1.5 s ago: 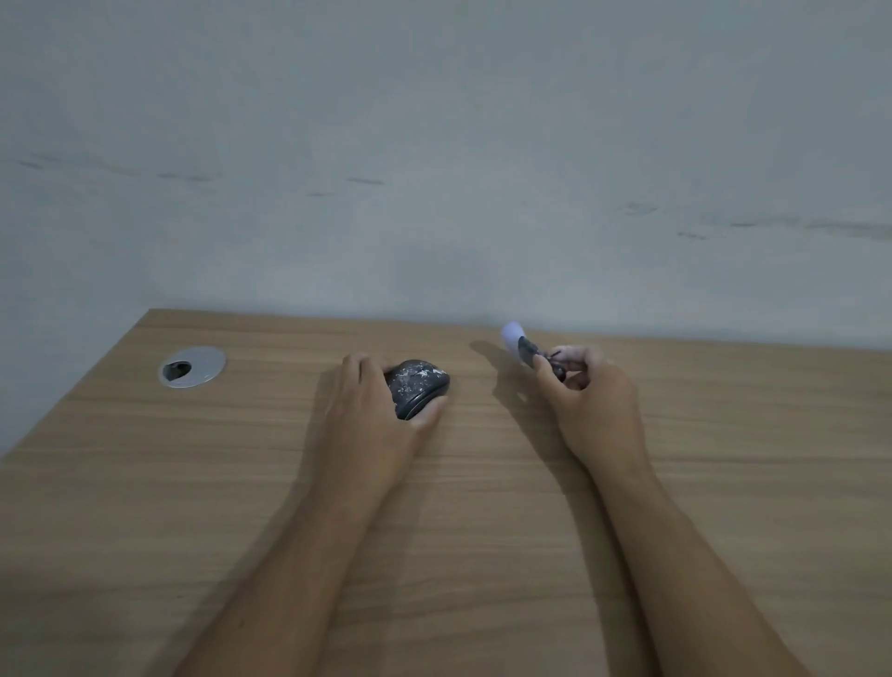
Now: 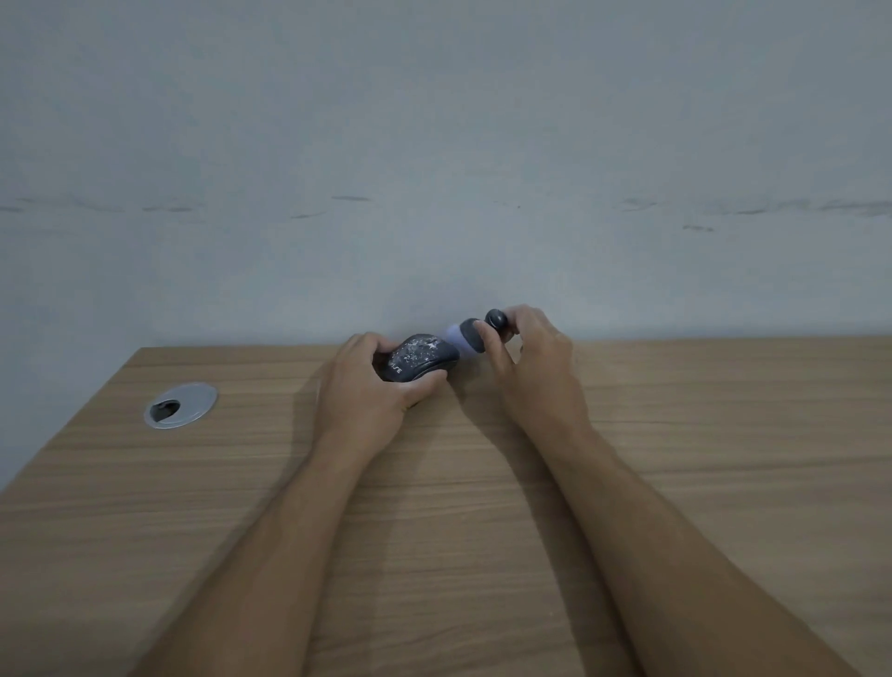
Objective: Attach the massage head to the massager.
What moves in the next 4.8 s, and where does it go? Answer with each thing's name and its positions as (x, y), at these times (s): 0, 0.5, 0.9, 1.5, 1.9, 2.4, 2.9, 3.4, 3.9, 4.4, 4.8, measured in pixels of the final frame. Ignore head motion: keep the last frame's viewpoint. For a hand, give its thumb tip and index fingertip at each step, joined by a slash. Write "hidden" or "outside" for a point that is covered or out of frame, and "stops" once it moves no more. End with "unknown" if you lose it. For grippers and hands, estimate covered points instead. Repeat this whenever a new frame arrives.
black computer mouse: (420, 357) (424, 357) (428, 377) (420, 382) (424, 365) (417, 357) (416, 356) (405, 366) (411, 346) (402, 374) (422, 378)
gray brush with lavender bristles: (475, 334) (481, 337) (478, 346) (468, 353) (488, 326) (481, 334) (478, 330) (448, 342) (409, 366) (426, 357) (450, 348)
left hand: (441, 373)/(401, 357) (449, 375)/(410, 356) (456, 397)/(421, 371) (436, 412)/(421, 370) (445, 389)/(422, 346) (434, 383)/(412, 341) (434, 383)/(410, 335) (438, 385)/(409, 341) (428, 389)/(408, 357) (427, 392)/(418, 337) (422, 401)/(424, 357)
right hand: (482, 324)/(495, 329) (488, 325)/(502, 331) (496, 332)/(507, 341) (489, 336)/(500, 341) (504, 319)/(514, 324) (498, 326)/(508, 335) (493, 326)/(502, 335) (468, 331)/(481, 347) (426, 351)/(449, 366) (443, 339)/(465, 356) (475, 327)/(490, 351)

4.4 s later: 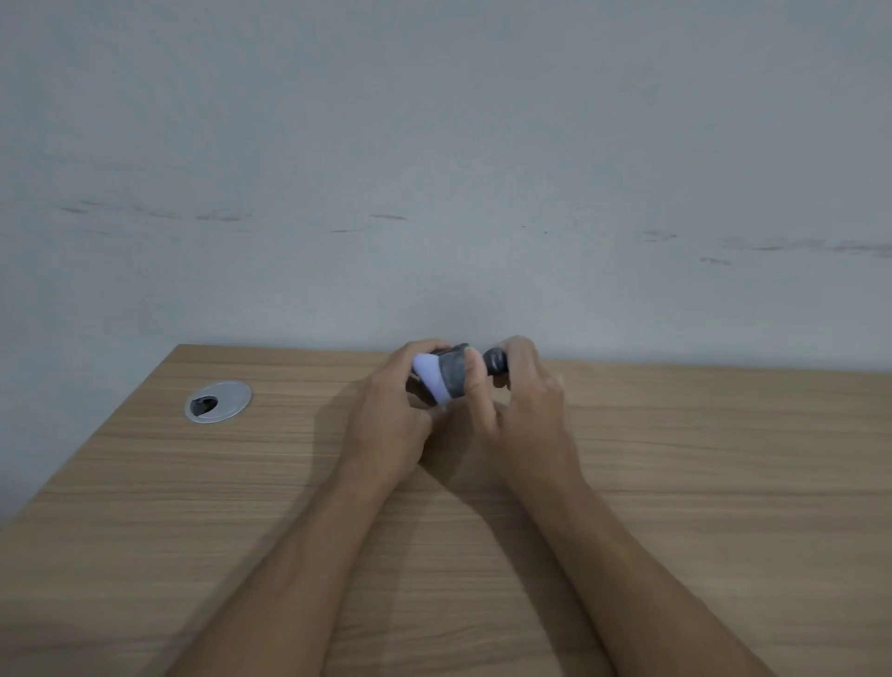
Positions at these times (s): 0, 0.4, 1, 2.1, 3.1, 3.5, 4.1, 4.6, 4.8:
black computer mouse: (429, 385) (448, 390) (449, 391) (467, 381) (420, 378) (436, 367) (430, 364) (430, 362) (414, 368)
gray brush with lavender bristles: (457, 371) (480, 364) (481, 366) (529, 363) (466, 374) (499, 361) (474, 350) (481, 345) (449, 360)
left hand: (452, 404)/(447, 351) (446, 412)/(451, 370) (438, 413)/(452, 362) (473, 409)/(466, 342) (460, 396)/(436, 375) (455, 393)/(431, 356) (453, 385)/(436, 365) (450, 381)/(432, 360) (453, 381)/(428, 373)
right hand: (475, 356)/(493, 373) (505, 346)/(517, 369) (505, 345)/(519, 371) (551, 334)/(553, 377) (482, 358)/(513, 388) (515, 350)/(535, 381) (492, 351)/(504, 366) (495, 348)/(504, 362) (465, 360)/(482, 378)

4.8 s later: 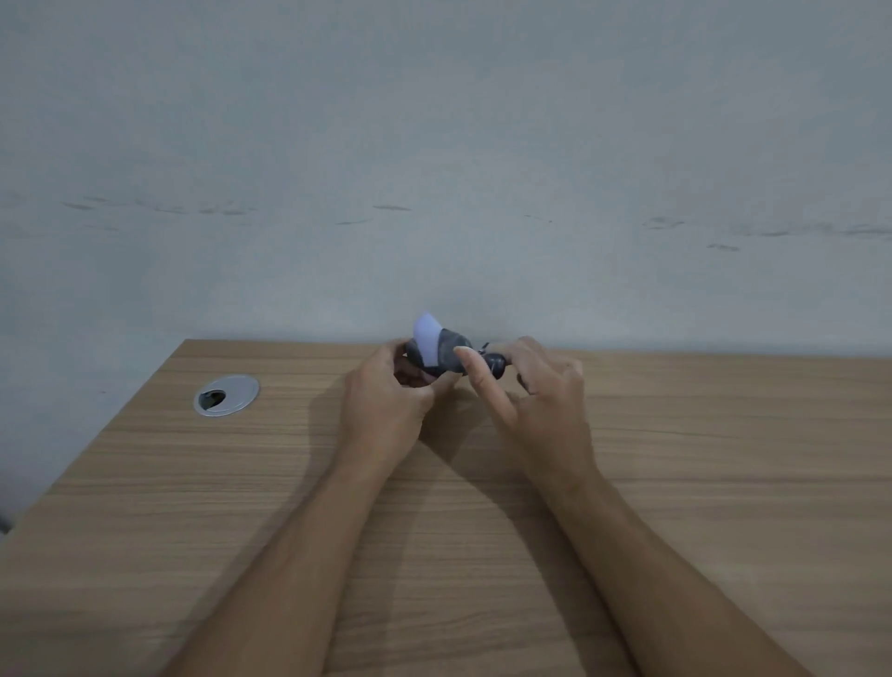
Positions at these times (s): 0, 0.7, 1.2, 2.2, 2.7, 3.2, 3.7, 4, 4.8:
black computer mouse: (420, 359) (436, 343) (443, 345) (465, 364) (465, 372) (480, 376) (464, 365) (447, 356) (432, 354)
gray brush with lavender bristles: (454, 350) (463, 371) (452, 377) (509, 340) (517, 352) (535, 353) (515, 343) (512, 358) (485, 353)
left hand: (459, 371)/(434, 364) (433, 395)/(438, 334) (431, 393)/(442, 343) (454, 398)/(470, 329) (450, 403)/(476, 336) (466, 409)/(492, 341) (469, 392)/(457, 347) (461, 380)/(438, 358) (461, 376)/(424, 356)
right hand: (471, 350)/(487, 368) (483, 351)/(513, 378) (462, 358)/(494, 385) (530, 326)/(537, 357) (534, 326)/(547, 367) (554, 328)/(561, 368) (534, 332)/(540, 362) (537, 341)/(551, 380) (500, 339)/(524, 375)

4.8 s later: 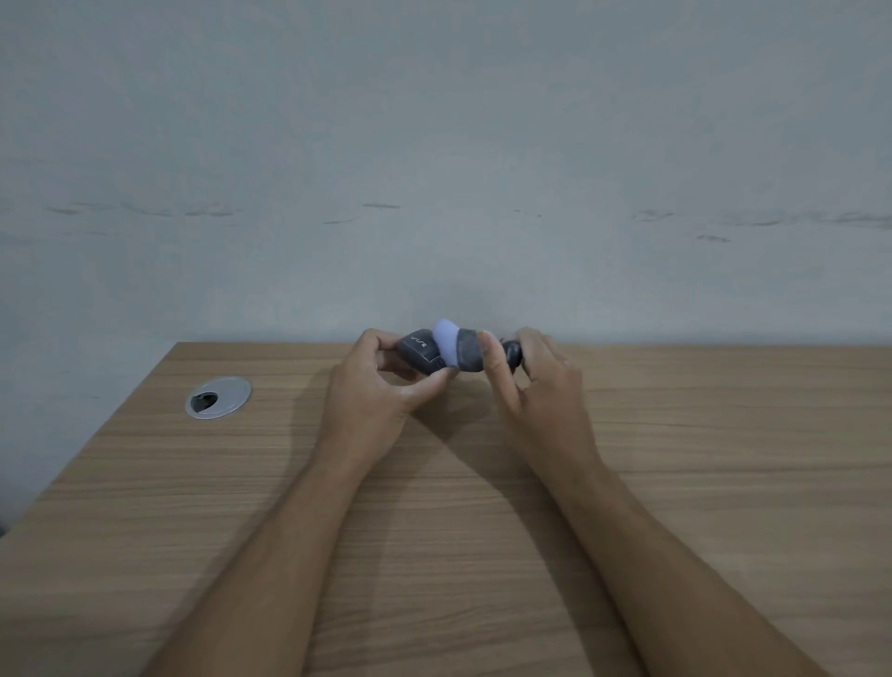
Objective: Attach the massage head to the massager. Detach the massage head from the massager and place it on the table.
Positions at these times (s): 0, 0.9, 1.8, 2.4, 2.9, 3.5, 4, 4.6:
black computer mouse: (422, 352) (419, 349) (463, 358) (462, 358) (452, 348) (450, 377) (450, 408) (429, 427)
gray brush with lavender bristles: (474, 349) (466, 357) (507, 337) (519, 334) (526, 349) (537, 363) (541, 389) (512, 426)
left hand: (451, 373)/(415, 353) (440, 385)/(399, 347) (459, 398)/(465, 336) (463, 389)/(452, 333) (460, 381)/(438, 330) (462, 405)/(435, 363) (457, 443)/(433, 391) (470, 448)/(403, 429)
right hand: (489, 335)/(514, 370) (475, 340)/(504, 373) (526, 320)/(539, 361) (536, 322)/(546, 361) (541, 333)/(549, 369) (556, 352)/(562, 397) (561, 378)/(569, 425) (519, 452)/(519, 428)

